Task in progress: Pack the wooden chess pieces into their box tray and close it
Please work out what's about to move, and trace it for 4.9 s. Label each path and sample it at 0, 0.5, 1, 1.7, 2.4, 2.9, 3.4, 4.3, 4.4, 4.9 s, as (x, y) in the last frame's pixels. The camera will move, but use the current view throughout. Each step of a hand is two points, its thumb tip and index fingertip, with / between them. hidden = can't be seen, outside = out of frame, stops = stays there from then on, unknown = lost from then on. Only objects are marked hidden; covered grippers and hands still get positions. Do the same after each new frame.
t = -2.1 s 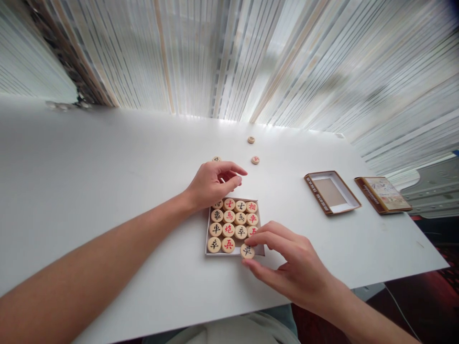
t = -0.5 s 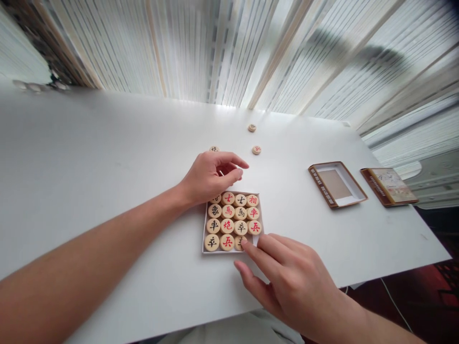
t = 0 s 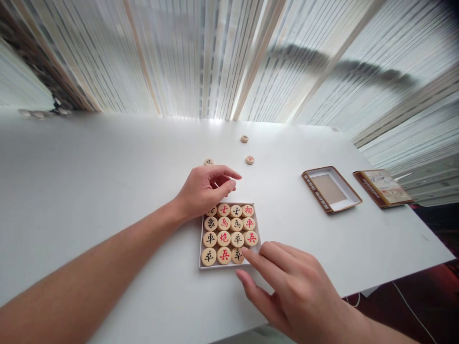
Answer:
wooden chess piece with red 兵: (250, 160) (250, 160) (250, 160) (248, 158) (235, 174) (238, 175) (238, 172) (239, 176) stops
left hand: (235, 185)/(240, 181) (234, 184)/(240, 180) (235, 183)/(240, 180) (226, 172)/(230, 173) (240, 177)/(236, 175) (239, 178)/(243, 174) (238, 177)/(239, 165) (240, 183)/(240, 172) (239, 183)/(240, 171) (239, 186)/(240, 175)
right hand: (246, 270)/(241, 260) (254, 282)/(242, 275) (251, 282)/(240, 276) (251, 162)/(244, 162) (237, 177)/(235, 175) (237, 177)/(239, 178) (238, 174)/(235, 170) (242, 172)/(237, 181) (240, 175)/(236, 180) (240, 175)/(238, 183)

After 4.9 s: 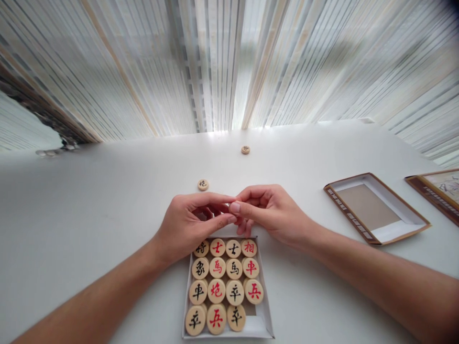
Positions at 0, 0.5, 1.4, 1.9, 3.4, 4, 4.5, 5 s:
left hand: (235, 218)/(237, 201) (236, 217)/(237, 202) (231, 206)/(235, 194) (231, 209)/(230, 193) (234, 214)/(233, 192) (235, 220)/(238, 203) stops
right hand: (227, 213)/(233, 216) (230, 220)/(224, 210) (229, 215)/(226, 199) (231, 210)/(229, 194) (230, 208)/(230, 215) (224, 223)/(238, 220) (227, 222)/(238, 221) (229, 226)/(237, 218)

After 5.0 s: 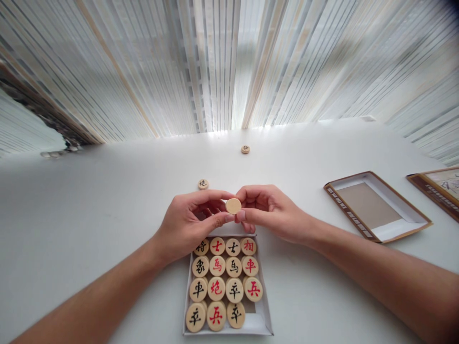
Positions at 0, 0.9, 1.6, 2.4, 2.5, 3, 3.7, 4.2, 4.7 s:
wooden chess piece with red 兵: (233, 205) (230, 204) (231, 200) (233, 208) (234, 209) (256, 240) (249, 319) (243, 315) (240, 316)
left hand: (235, 217)/(236, 200) (232, 214)/(236, 197) (231, 204)/(233, 196) (230, 207)/(228, 206) (225, 198)/(227, 205) (224, 199)/(228, 206) stops
right hand: (228, 224)/(237, 216) (228, 214)/(233, 217) (229, 211)/(225, 206) (231, 218)/(229, 207) (232, 218)/(230, 208) (249, 252)/(251, 237) (257, 339)/(251, 324) (251, 334)/(244, 322) (249, 337)/(240, 321)

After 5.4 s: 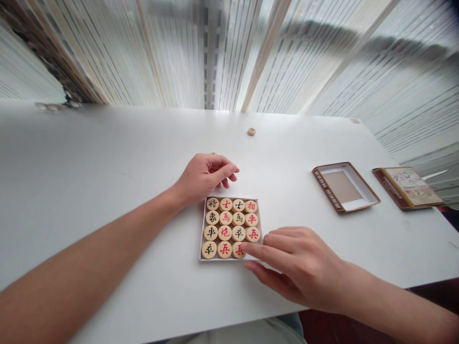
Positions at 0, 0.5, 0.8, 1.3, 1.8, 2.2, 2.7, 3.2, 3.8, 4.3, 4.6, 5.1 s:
left hand: (237, 168)/(238, 175) (239, 167)/(237, 174) (238, 169)/(236, 177) (238, 168)/(237, 175) (238, 168)/(237, 175) (238, 168)/(238, 176) (239, 168)/(238, 176) (239, 169)/(238, 176) (238, 167)/(238, 175) (237, 166)/(237, 174) (235, 164)/(234, 172) (208, 140)/(211, 138)
right hand: (252, 261)/(244, 253) (261, 137)/(256, 142) (252, 153)/(249, 156) (250, 160)/(245, 161) (248, 163)/(243, 162) (247, 164)/(242, 163) (246, 165)/(242, 165) (245, 166)/(240, 167) (244, 167)/(240, 168) stops

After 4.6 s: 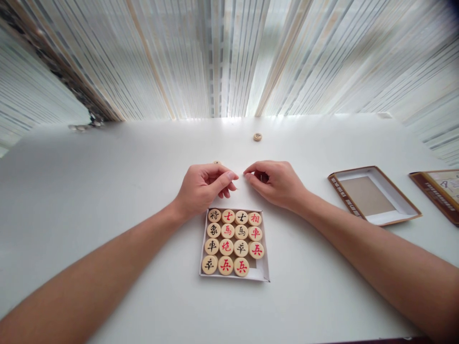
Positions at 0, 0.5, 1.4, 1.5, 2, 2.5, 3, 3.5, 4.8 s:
wooden chess piece with black 炮: (217, 162) (217, 162) (217, 166) (217, 167) (217, 167) (216, 164) (231, 176) (239, 180) (238, 183)
left hand: (236, 175)/(237, 183) (209, 151)/(213, 148) (217, 171)/(221, 163) (218, 171)/(221, 165) (218, 173)/(217, 167) (219, 167)/(218, 163) (235, 173)/(233, 170) (242, 183)/(241, 180) (242, 193)/(240, 181)
right hand: (249, 176)/(245, 178) (249, 176)/(245, 179) (248, 176)/(245, 179) (249, 176)/(245, 179) (249, 177)/(244, 179) (249, 177)/(245, 179) (242, 178)/(239, 183) (235, 187)/(238, 183) (237, 186)/(239, 184)

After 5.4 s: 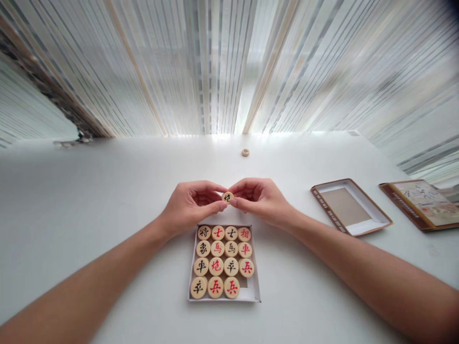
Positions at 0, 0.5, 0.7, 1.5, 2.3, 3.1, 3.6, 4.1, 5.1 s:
left hand: (230, 209)/(229, 195) (230, 207)/(229, 198) (231, 204)/(230, 201) (232, 198)/(231, 195) (232, 207)/(233, 196) (233, 198)/(232, 194) (233, 202)/(234, 189) (234, 207)/(233, 196) (233, 207)/(230, 197)
right hand: (228, 209)/(227, 198) (225, 206)/(227, 201) (225, 206)/(229, 203) (228, 200)/(227, 193) (228, 199)/(230, 200) (229, 197)/(228, 194) (227, 204)/(225, 193) (229, 199)/(225, 195) (228, 203)/(224, 195)

